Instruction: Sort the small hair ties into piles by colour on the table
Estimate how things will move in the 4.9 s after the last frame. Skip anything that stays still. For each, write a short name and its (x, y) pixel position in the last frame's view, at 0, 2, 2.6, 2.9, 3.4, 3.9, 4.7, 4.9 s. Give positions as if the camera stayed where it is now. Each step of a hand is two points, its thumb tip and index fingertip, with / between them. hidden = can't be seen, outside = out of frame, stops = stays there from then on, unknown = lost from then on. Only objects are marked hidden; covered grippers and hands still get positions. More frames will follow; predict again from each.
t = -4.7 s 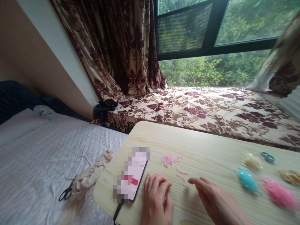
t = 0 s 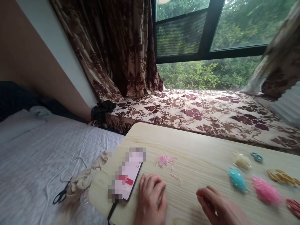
pale yellow hair tie: (180, 182) (180, 182) (180, 182) (180, 182) (180, 182) (194, 175) (248, 156) hidden

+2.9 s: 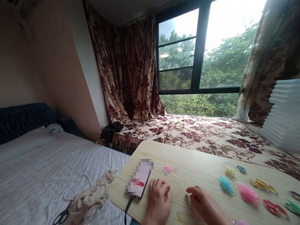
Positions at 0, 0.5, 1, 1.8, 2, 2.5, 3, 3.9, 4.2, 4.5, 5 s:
pale yellow hair tie: (185, 182) (185, 182) (190, 175) (229, 164) hidden hidden hidden hidden hidden hidden hidden
right hand: (191, 191)/(185, 190) (183, 179)/(184, 175) (189, 179)/(191, 183) (230, 167)/(234, 171) (236, 166)/(237, 170) (189, 186)/(189, 194) (180, 181)/(180, 186) (182, 180)/(176, 180) (187, 177)/(180, 175) (184, 172)/(177, 174) (185, 169)/(181, 171)

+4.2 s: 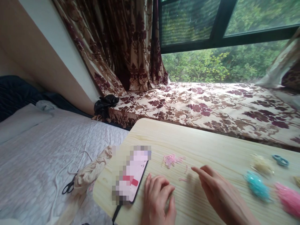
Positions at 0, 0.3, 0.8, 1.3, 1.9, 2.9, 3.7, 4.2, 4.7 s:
light purple hair tie: (183, 180) (183, 180) (183, 180) (183, 180) (183, 180) outside outside hidden hidden
right hand: (199, 176)/(188, 169) (195, 168)/(184, 166) (196, 162)/(189, 163) (193, 170)/(192, 177) (190, 177)/(190, 188) outside outside unknown

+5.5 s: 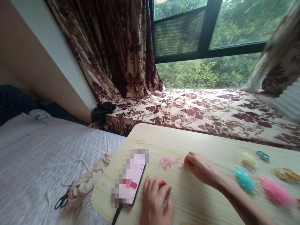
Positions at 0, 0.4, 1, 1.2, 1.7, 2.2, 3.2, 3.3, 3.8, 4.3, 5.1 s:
pink hair tie: (184, 164) (204, 181) (216, 204) (216, 204) (216, 204) (219, 202) (293, 195) (294, 198) (292, 199) hidden hidden
right hand: (182, 164)/(185, 165) (202, 180)/(211, 195) (228, 200)/(228, 207) (235, 211)/(222, 206) (228, 206)/(223, 208) (227, 206)/(232, 220) (293, 192)/(298, 204) (294, 195)/outside (295, 197)/(298, 207) (279, 202)/(281, 206) (187, 160)/(182, 163)

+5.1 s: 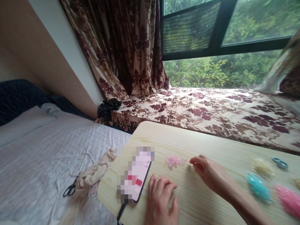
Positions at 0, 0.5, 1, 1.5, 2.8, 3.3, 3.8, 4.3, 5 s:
pink hair tie: (181, 161) (183, 162) (198, 175) (198, 182) (198, 182) (203, 185) (206, 193) (204, 192) (204, 191)
right hand: (195, 162)/(188, 164) (189, 162)/(185, 165) (201, 175)/(202, 182) (206, 184)/(202, 187) (203, 181)/(206, 191) (205, 182)/(207, 192) (219, 198)/(208, 191) (220, 202)/(204, 190) (210, 187)/(209, 195)

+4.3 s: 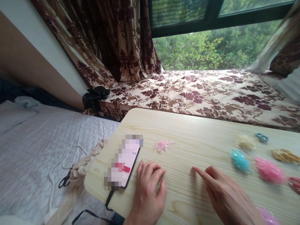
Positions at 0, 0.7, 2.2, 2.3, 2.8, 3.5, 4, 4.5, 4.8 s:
pink hair tie: (191, 171) (192, 170) (286, 176) hidden hidden hidden hidden hidden hidden
right hand: (205, 178)/(191, 169) (197, 166)/(196, 172) (292, 177)/(285, 177) (295, 177)/(286, 176) outside/(284, 221) (283, 221)/(257, 205) (284, 221)/(258, 205) (186, 154)/(175, 152) (177, 147)/(171, 147)

